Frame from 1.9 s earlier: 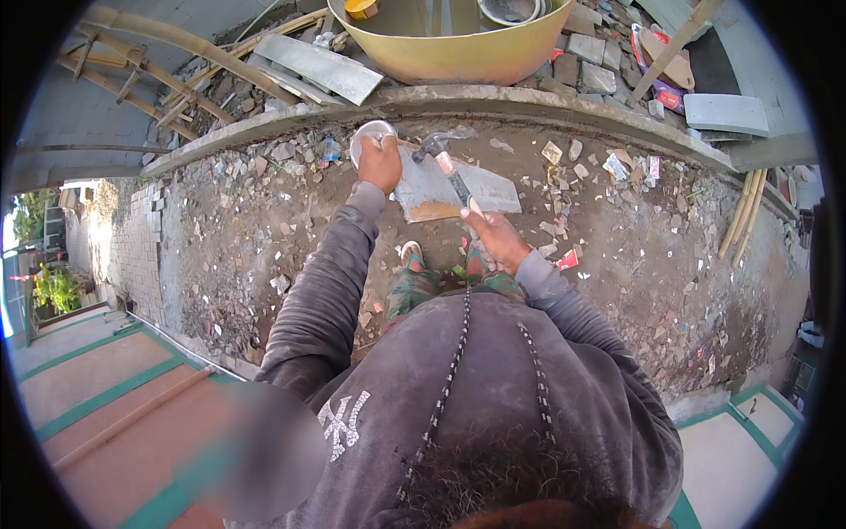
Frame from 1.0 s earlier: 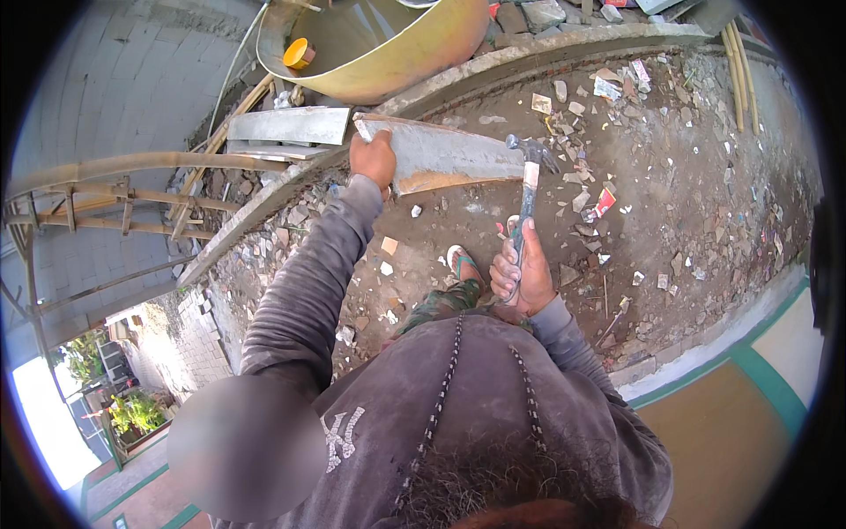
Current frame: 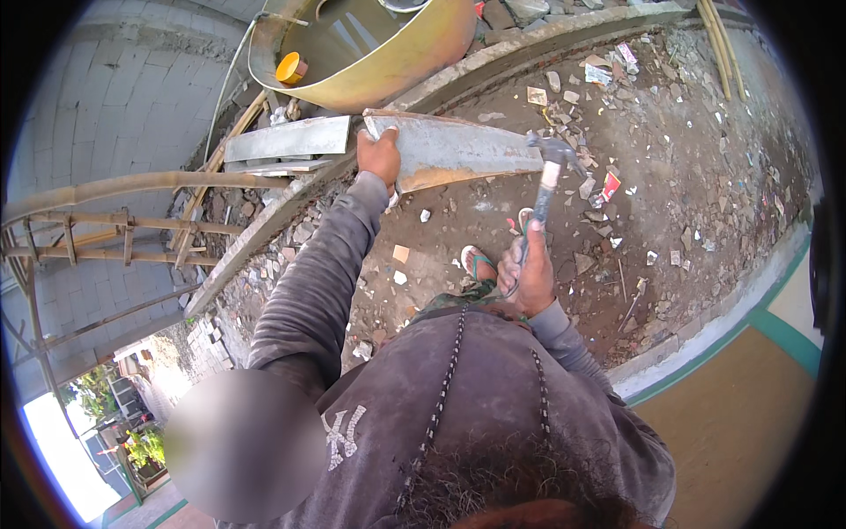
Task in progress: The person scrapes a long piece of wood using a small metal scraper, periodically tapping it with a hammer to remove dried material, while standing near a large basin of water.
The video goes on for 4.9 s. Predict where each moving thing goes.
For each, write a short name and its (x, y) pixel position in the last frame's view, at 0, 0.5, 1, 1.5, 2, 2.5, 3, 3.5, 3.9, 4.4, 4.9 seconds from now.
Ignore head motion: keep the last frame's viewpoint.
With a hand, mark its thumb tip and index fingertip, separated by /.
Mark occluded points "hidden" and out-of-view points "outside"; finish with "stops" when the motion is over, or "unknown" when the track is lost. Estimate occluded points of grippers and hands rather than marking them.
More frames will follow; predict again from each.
claw hammer: (543, 201) (476, 216) (572, 206) (610, 186) (620, 162) (645, 164) (657, 173) (639, 167) (625, 132) (610, 130) (587, 165)
cement-stained wooden plank: (449, 149) (460, 154) (478, 158) (491, 139) (541, 123) (571, 128) (596, 142) (577, 126) (562, 114) (561, 106) (537, 95)
left hand: (393, 128)/(386, 131) (399, 136)/(386, 138) (424, 143)/(409, 147) (458, 110)/(437, 118) (528, 39)/(501, 13) (614, 68)/(581, 72) (623, 95)/(593, 92) (629, 99)/(632, 86) (602, 68)/(618, 66) (600, 55)/(616, 57) (546, 46)/(558, 39)
right hand: (530, 224)/(517, 255) (485, 252)/(486, 280) (555, 237)/(542, 269) (607, 240)/(607, 249) (639, 222)/(638, 221) (657, 212)/(651, 213) (671, 228)/(666, 237) (631, 213)/(639, 212) (622, 182)/(628, 184) (606, 169)/(612, 173) (596, 196)/(602, 203)

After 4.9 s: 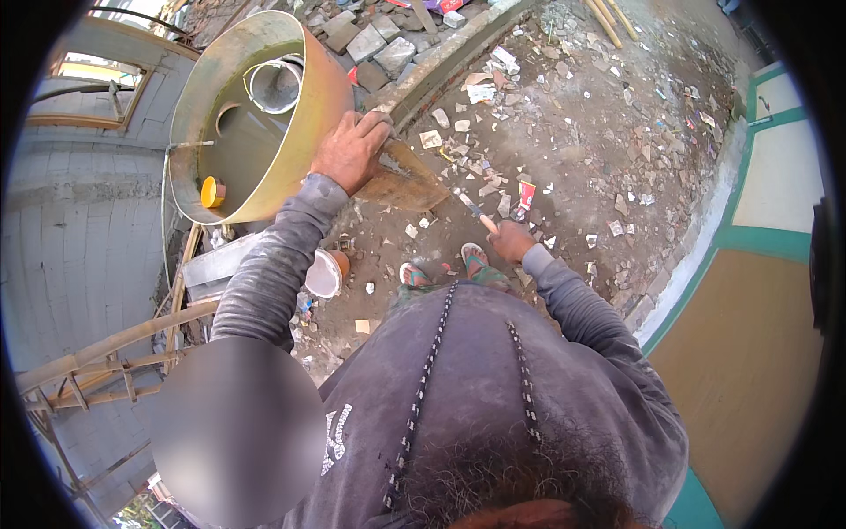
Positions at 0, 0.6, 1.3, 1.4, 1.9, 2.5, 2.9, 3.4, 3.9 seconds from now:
claw hammer: (475, 210) (396, 197) (284, 138) (277, 133) (286, 133) (328, 160) (356, 175) (366, 154) (366, 152)
cement-stained wooden plank: (399, 179) (304, 172) (304, 131) (308, 126) (303, 141) (283, 125) (283, 125) (283, 125) (287, 132)
left hand: (379, 144)/(388, 132) (257, 124)/(258, 119) (268, 72)/(274, 72) (273, 68)/(278, 69) (270, 75)/(274, 75) (280, 140)/(286, 134) (322, 155)/(327, 155) (333, 158)/(339, 162) (349, 141)/(346, 156)
right hand: (491, 237)/(501, 238) (419, 214)/(426, 212) (304, 138)/(323, 140) (294, 129)/(318, 129) (307, 139)/(318, 135) (339, 184)/(351, 173) (375, 195)/(385, 189) (376, 165)/(385, 168) (376, 167)/(385, 165)

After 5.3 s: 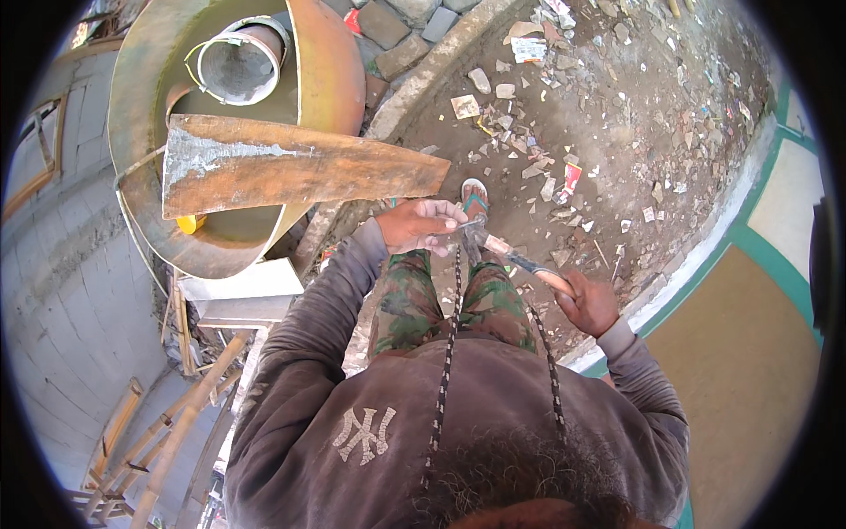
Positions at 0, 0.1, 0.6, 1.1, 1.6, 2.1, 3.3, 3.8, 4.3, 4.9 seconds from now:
claw hammer: (524, 263) (538, 268) (527, 191) (292, 220) (306, 193) (543, 215) (574, 228) (637, 35) (464, 28) (430, 229)
cement-stained wooden plank: (297, 165) (297, 165) (297, 165) (297, 165) (297, 165) (304, 162) (376, 197) outside (307, 187) (336, 243)
handful of nails: (465, 225) (472, 231) (488, 282) hidden hidden hidden hidden hidden hidden hidden
left hand: (455, 222)/(466, 222) (461, 229)/(478, 227) (477, 282)/(477, 273) (408, 238)/(411, 225) (365, 226)/(384, 245) (288, 118)/(300, 154) (359, 210)/(330, 194) (419, 198)/(385, 192) (105, 341)/(107, 256) (262, 229)/(267, 232)
right hand: (559, 295)/(564, 279) (575, 300)/(581, 286) (527, 269)/(533, 268) (382, 268)/(386, 264) (366, 238)/(385, 244) (534, 239)/(536, 247) (553, 238)/(548, 245) (644, 37)/(607, 5) (428, 88)/(430, 81) (491, 270)/(484, 236)

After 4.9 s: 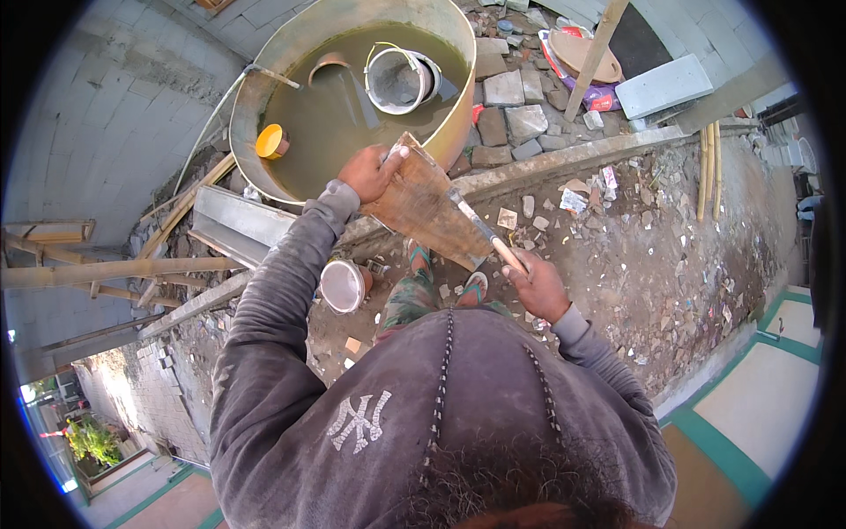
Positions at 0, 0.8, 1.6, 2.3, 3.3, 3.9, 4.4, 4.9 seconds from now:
claw hammer: (484, 229) (439, 160) (436, 178) (413, 202) (368, 177) (381, 186) (398, 211) (492, 256)
cement-stained wooden plank: (423, 205) (401, 175) (377, 148) (348, 132) (369, 147) stops
handful of nails: hidden hidden hidden (359, 179) (315, 140) (317, 136) (336, 172) (373, 184)
left hand: (408, 156)/(394, 167) (387, 114)/(369, 124) (368, 96)/(359, 106) (366, 158)/(373, 165) (329, 131)/(327, 143) (329, 128)/(325, 142) (349, 159)/(355, 173) (358, 167)/(367, 173)
right hand: (507, 269)/(509, 253) (467, 200)/(470, 190) (446, 205)/(459, 207) (428, 226)/(446, 233) (393, 203)/(413, 207) (400, 218)/(417, 221) (422, 243)/(439, 244) (498, 280)/(507, 285)

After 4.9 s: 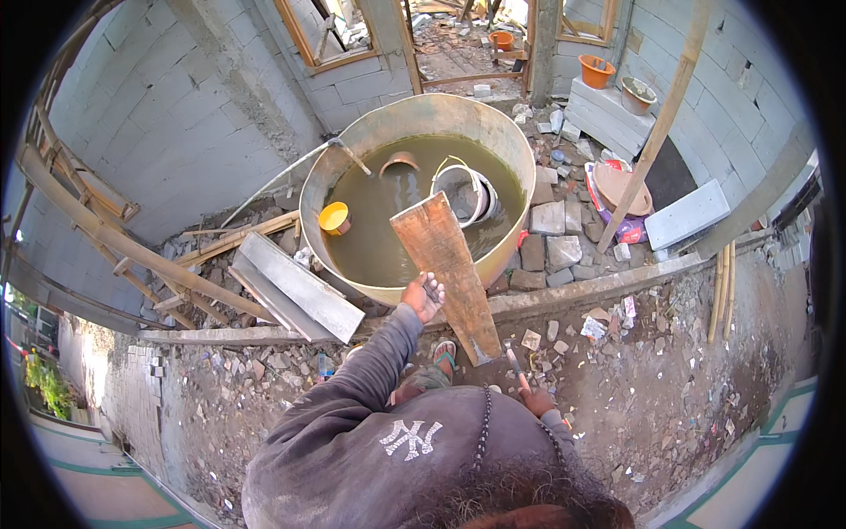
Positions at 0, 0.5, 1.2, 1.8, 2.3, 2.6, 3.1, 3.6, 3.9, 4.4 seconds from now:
claw hammer: (517, 369) (556, 339) (602, 299) (619, 145) (553, 56) (551, 56) (585, 55) (618, 78) (615, 109) (588, 92)
handful of nails: (430, 287) hidden hidden (520, 132) (553, 64) (551, 56) (568, 66) hidden hidden hidden
left hand: (420, 268)/(427, 276) (367, 220)/(375, 233) (407, 174)/(405, 189) (508, 118)/(521, 124) (543, 55)/(556, 59) (546, 50)/(555, 53) (565, 56)/(571, 66) (583, 54)/(573, 70) (511, 110)/(496, 118) (420, 125)/(407, 129)
right hand: (519, 391)/(526, 397) (548, 479)/(551, 481) (597, 310)/(601, 318) (617, 160)/(624, 169) (563, 67)/(563, 69) (561, 64)/(563, 67) (585, 59)/(587, 64) (610, 81)/(611, 83) (614, 113)/(616, 119) (606, 130)/(608, 133)

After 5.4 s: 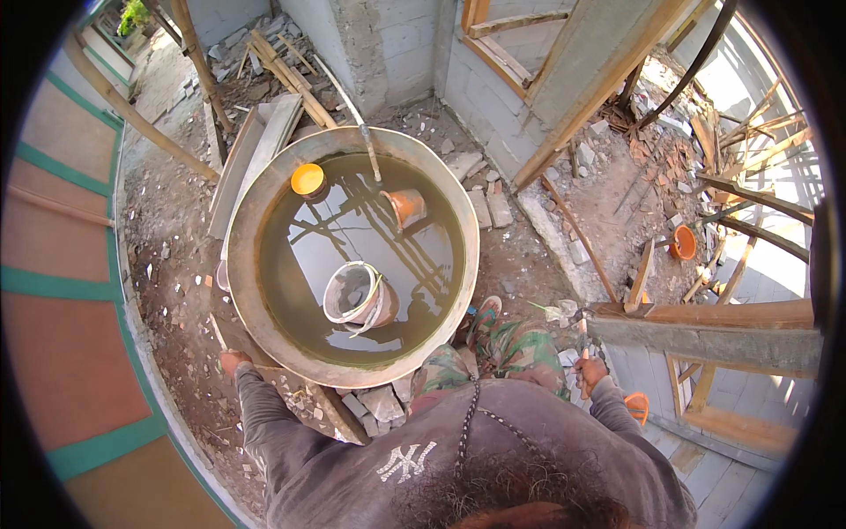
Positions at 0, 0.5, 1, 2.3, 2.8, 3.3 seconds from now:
claw hammer: (584, 346) (570, 233) (546, 156) (493, 20) (495, 61) (450, 34)
cement-stained wooden plank: (271, 370) (200, 348) hidden (298, 144) (309, 137) (366, 65)
left hand: (230, 348)/(229, 353) (140, 363)/(134, 363) unknown
right hand: (577, 364)/(576, 364) (573, 261)/(572, 259) (554, 181)/(546, 177) (498, 42)/(506, 56) (494, 72)/(499, 81) (438, 23)/(426, 31)

